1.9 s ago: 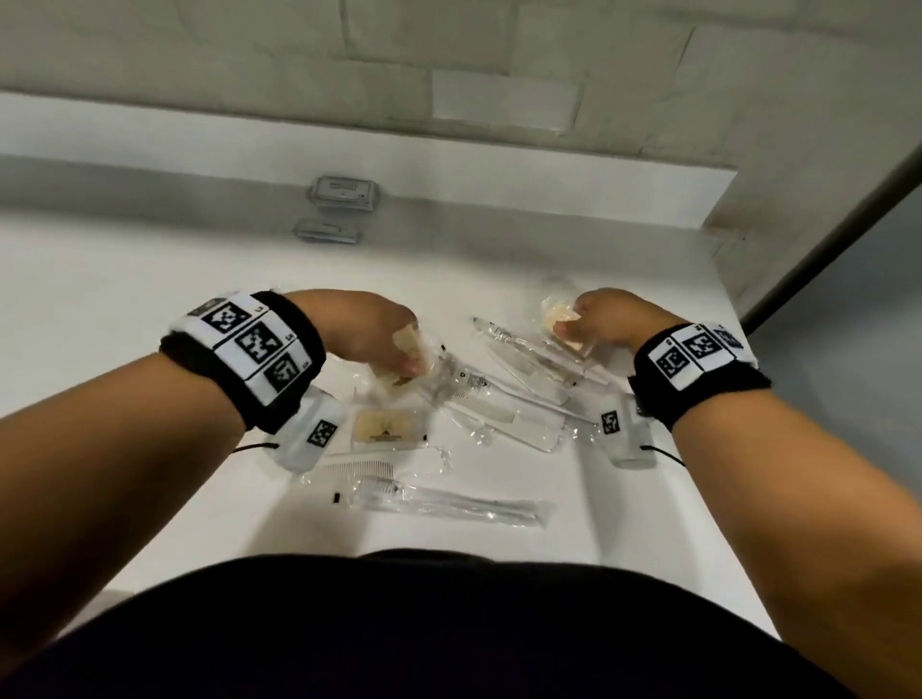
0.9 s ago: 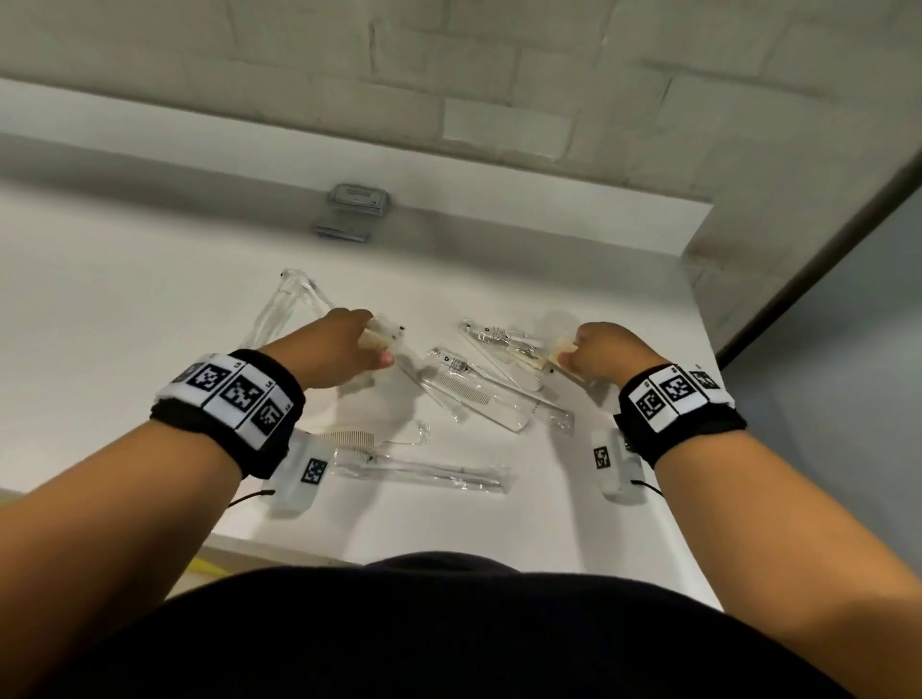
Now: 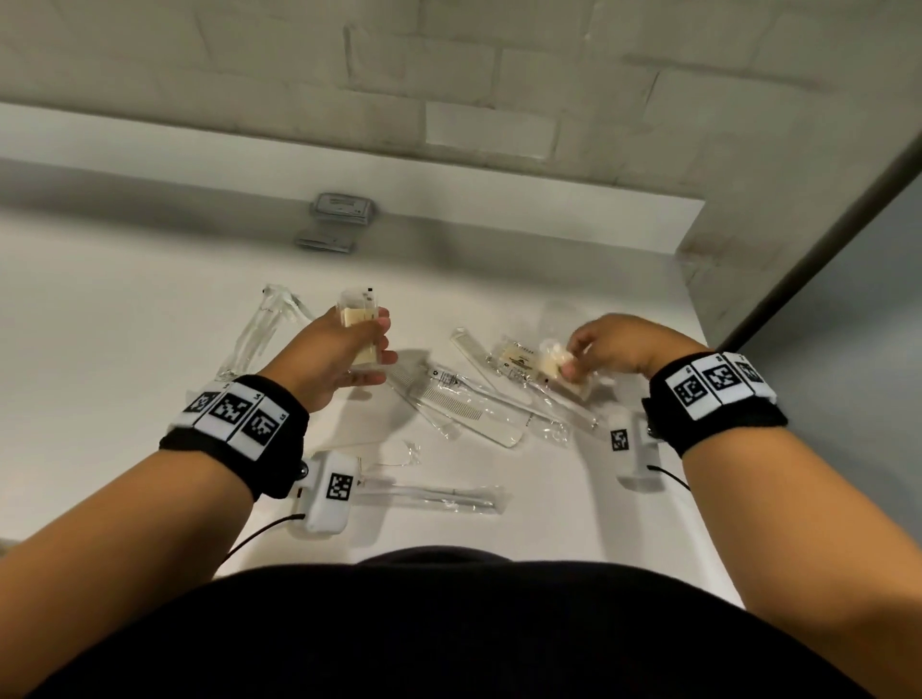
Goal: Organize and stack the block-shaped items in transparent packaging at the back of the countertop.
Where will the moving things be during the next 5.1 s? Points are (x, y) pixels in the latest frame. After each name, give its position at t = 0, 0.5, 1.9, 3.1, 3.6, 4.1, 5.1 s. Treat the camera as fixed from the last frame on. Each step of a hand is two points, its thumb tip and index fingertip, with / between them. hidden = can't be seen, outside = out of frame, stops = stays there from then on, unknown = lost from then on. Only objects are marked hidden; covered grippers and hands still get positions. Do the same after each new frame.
wrapped beige soap bar: (559, 359) (504, 324) (312, 257) (314, 232) (388, 299) (374, 316) (374, 316)
wrapped beige soap bar: (520, 362) hidden hidden hidden (291, 257) (289, 237) (278, 226)
wrapped beige soap bar: (359, 321) (363, 322) (259, 242) (237, 210) hidden hidden hidden
left hand: (387, 314)/(389, 313) (394, 322)/(395, 321) (295, 243)/(311, 240) (289, 217)/(284, 213) (286, 258)/(297, 256) (280, 253)/(294, 245) (278, 241)/(264, 222)
right hand: (559, 377)/(571, 372) (498, 358)/(509, 339) (336, 232)/(345, 238) (341, 195)/(334, 200) (384, 270)/(381, 276) (297, 259)/(293, 241) (294, 267)/(305, 251)

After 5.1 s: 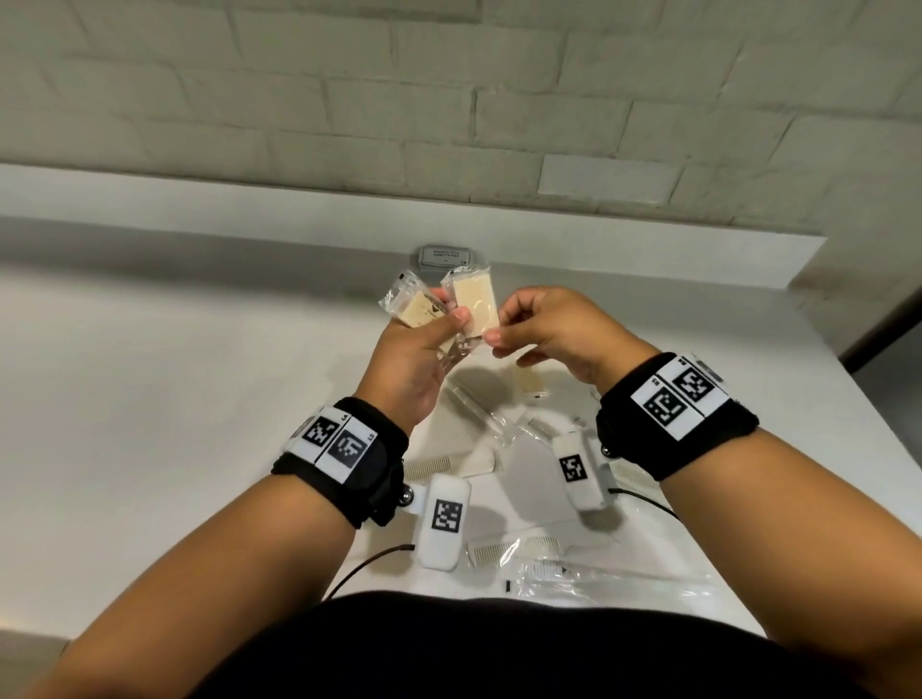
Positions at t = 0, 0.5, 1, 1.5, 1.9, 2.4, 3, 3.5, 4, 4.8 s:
wrapped beige soap bar: (474, 301) (544, 347) (523, 375) (523, 375) (523, 375) (523, 375) (523, 375) (523, 375) hidden hidden
wrapped beige soap bar: (421, 308) (445, 351) (453, 319) (458, 295) (455, 304) (481, 329) (505, 329) (531, 345) (523, 372) (523, 372)
wrapped beige soap bar: hidden hidden (410, 334) (405, 315) (399, 306) (420, 315) (423, 317) (439, 344) (446, 325) (469, 321)
wrapped beige soap bar: hidden hidden hidden hidden hidden hidden hidden (411, 349) (398, 336) (404, 313)
left hand: (466, 314)/(454, 296) (447, 349)/(460, 337) (443, 331)/(445, 327) (434, 301)/(446, 306) (448, 316)/(436, 285) (464, 325)/(455, 296) (464, 323)/(452, 305) (432, 341)/(444, 322) (436, 329)/(431, 326) (452, 325)/(443, 287)
right hand: (485, 340)/(498, 325) (538, 321)/(533, 319) (477, 303)/(480, 311) (482, 300)/(479, 289) (502, 296)/(492, 281) (478, 298)/(485, 298) (504, 293)/(518, 299) (540, 311)/(529, 315) (474, 301)/(473, 314) (481, 304)/(483, 304)

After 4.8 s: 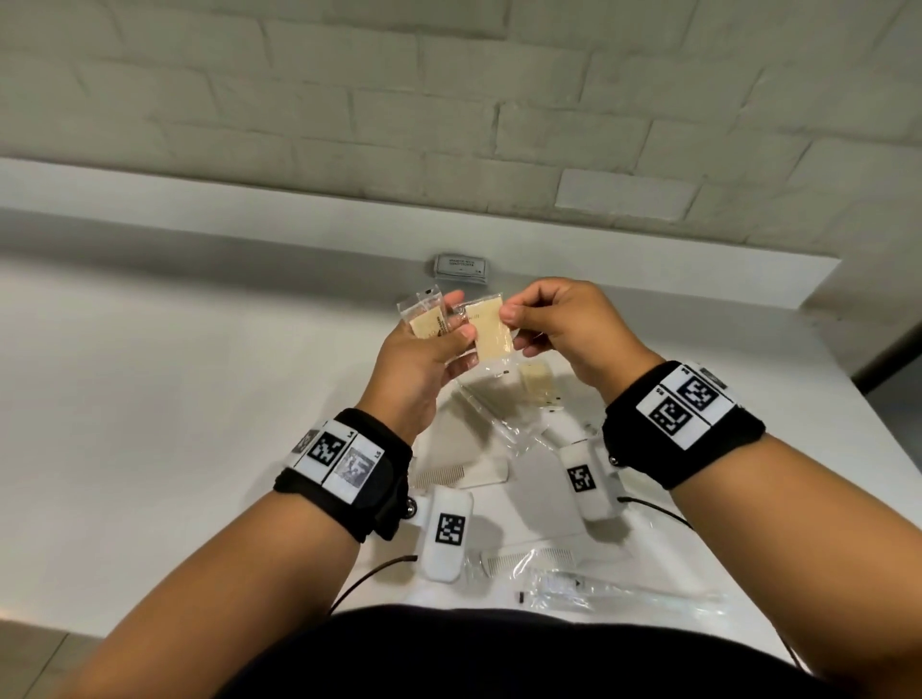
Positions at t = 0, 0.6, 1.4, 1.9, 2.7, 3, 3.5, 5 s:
wrapped beige soap bar: (490, 330) (478, 327) (553, 356) (537, 374) (537, 374) hidden hidden hidden
wrapped beige soap bar: (425, 320) (419, 321) (443, 372) (462, 354) (503, 352) (540, 352) (538, 369) (531, 367)
left hand: (473, 333)/(464, 295) (462, 331)/(449, 293) (442, 352)/(458, 349) (440, 353)/(448, 338) (494, 344)/(500, 327) (464, 324)/(468, 314) (503, 363)/(508, 361) (526, 381)/(519, 330)
right hand: (502, 314)/(505, 313) (498, 345)/(506, 349) (558, 331)/(550, 328) (516, 323)/(510, 320) (500, 327)/(502, 317) (528, 312)/(537, 319) (536, 343)/(539, 346) (542, 389)/(538, 351)

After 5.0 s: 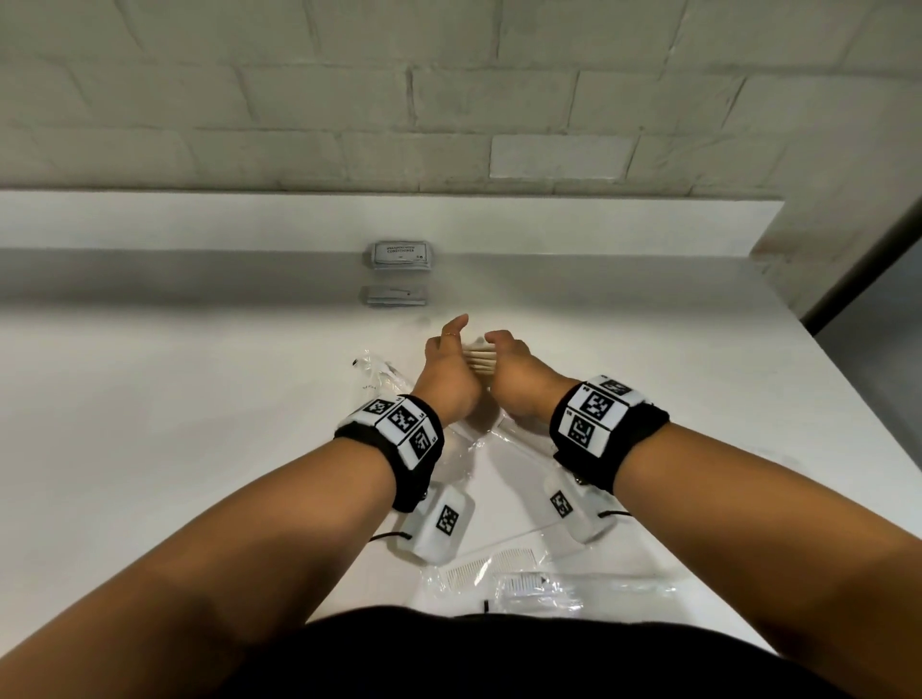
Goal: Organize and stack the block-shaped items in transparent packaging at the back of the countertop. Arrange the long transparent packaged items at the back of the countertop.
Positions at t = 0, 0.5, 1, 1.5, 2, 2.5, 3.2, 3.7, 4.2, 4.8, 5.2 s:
wrapped beige soap bar: (480, 356) (477, 363) (482, 294) (489, 324) (482, 261) stops
toothbrush in clear wrapper: hidden hidden hidden hidden hidden hidden hidden hidden hidden (352, 421) (468, 370)
toothbrush in clear wrapper: hidden hidden hidden hidden hidden hidden (445, 423) (431, 436) (449, 348) (361, 406) (481, 357)
toothbrush in clear wrapper: (582, 589) (582, 589) (582, 589) (582, 589) (582, 589) (582, 589) (582, 589) (558, 576) (566, 454) (624, 416) (670, 427)
toothbrush in clear wrapper: hidden hidden hidden hidden hidden hidden (606, 438) (606, 438) (622, 436) (641, 432) (654, 430)
toothbrush in clear wrapper: hidden hidden hidden hidden hidden hidden hidden (695, 473) (692, 454) (689, 436) (687, 426)
left hand: (476, 372)/(464, 317) (476, 381)/(459, 328) (485, 317)/(480, 314) (486, 330)/(481, 332) (468, 262)/(469, 273) (462, 254)/(460, 261) (412, 419)/(437, 404) (422, 381)/(437, 355) (410, 372)/(417, 350) (346, 458)/(314, 433) (473, 408)/(449, 395)
right hand: (493, 378)/(486, 337) (483, 378)/(479, 352) (485, 311)/(488, 312) (501, 325)/(502, 323) (495, 258)/(494, 264) (497, 242)/(492, 246) (531, 398)/(523, 384) (578, 623)/(568, 568) (575, 463)/(576, 456) (639, 438)/(640, 417) (703, 460)/(698, 436)

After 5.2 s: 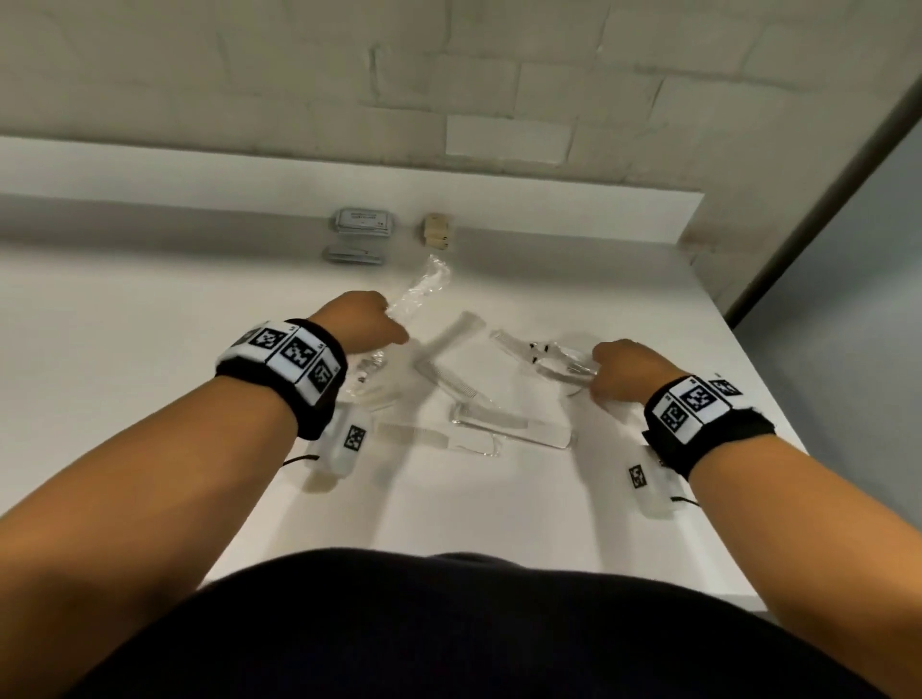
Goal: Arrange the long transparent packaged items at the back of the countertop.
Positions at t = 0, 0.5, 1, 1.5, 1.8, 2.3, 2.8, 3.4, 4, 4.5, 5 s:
toothbrush in clear wrapper: (403, 306) (515, 261) (511, 273) (502, 286) (503, 303) (479, 293) (480, 284) (495, 259) (489, 242) stops
toothbrush in clear wrapper: (415, 294) (520, 284) (530, 274) (530, 278) (531, 281) (535, 290) (529, 281) (515, 264) (514, 233) (519, 212) (519, 212)
toothbrush in clear wrapper: (579, 369) (606, 307) (596, 291) hidden hidden hidden hidden hidden hidden hidden (541, 262)
toothbrush in clear wrapper: (565, 370) (596, 306) (591, 282) (591, 282) (591, 282) (591, 282) (591, 282) (591, 282) (591, 282) hidden hidden
toothbrush in clear wrapper: (588, 363) (622, 287) hidden hidden hidden hidden hidden (610, 239) stops
left hand: (404, 337)/(387, 328) (542, 281)/(519, 293) (511, 259)/(492, 252) (497, 288)/(509, 279) (492, 291)/(499, 286) (471, 288)/(463, 279) (481, 266)/(486, 253) (491, 287)/(493, 278) (505, 286)/(492, 252) (514, 271)/(502, 239) (525, 284)/(512, 252)
right hand: (601, 393)/(600, 376) (590, 314)/(593, 294) (589, 252)/(592, 239) (542, 274)/(527, 273) (553, 255)/(538, 253) (545, 268)/(531, 271) (555, 254)/(548, 245) (519, 282)/(516, 276) (517, 293)/(504, 255) (568, 268)/(567, 256) (555, 270)/(564, 258)

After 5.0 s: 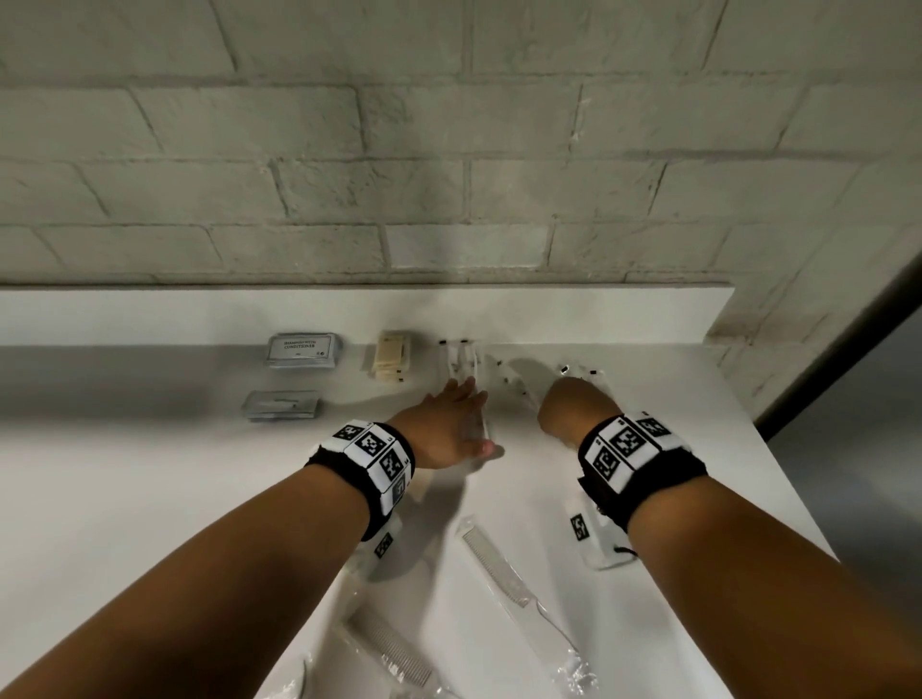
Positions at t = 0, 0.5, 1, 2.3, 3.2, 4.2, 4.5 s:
toothbrush in clear wrapper: (524, 392) (525, 372) (503, 406) (489, 376) stops
toothbrush in clear wrapper: (610, 400) (610, 400) (610, 400) (610, 400) (553, 400) (523, 398) (538, 409)
left hand: (500, 447)/(484, 387) (501, 449)/(483, 389) (496, 441)/(475, 376) (508, 452)/(511, 386) (508, 441)/(524, 406) (489, 421)/(483, 372) (468, 514)/(469, 478)
right hand: (543, 407)/(555, 380) (509, 403)/(527, 376) (522, 393)/(510, 367) (528, 403)/(525, 403) (560, 409)/(568, 413) (502, 422)/(502, 388) (541, 513)/(555, 455)

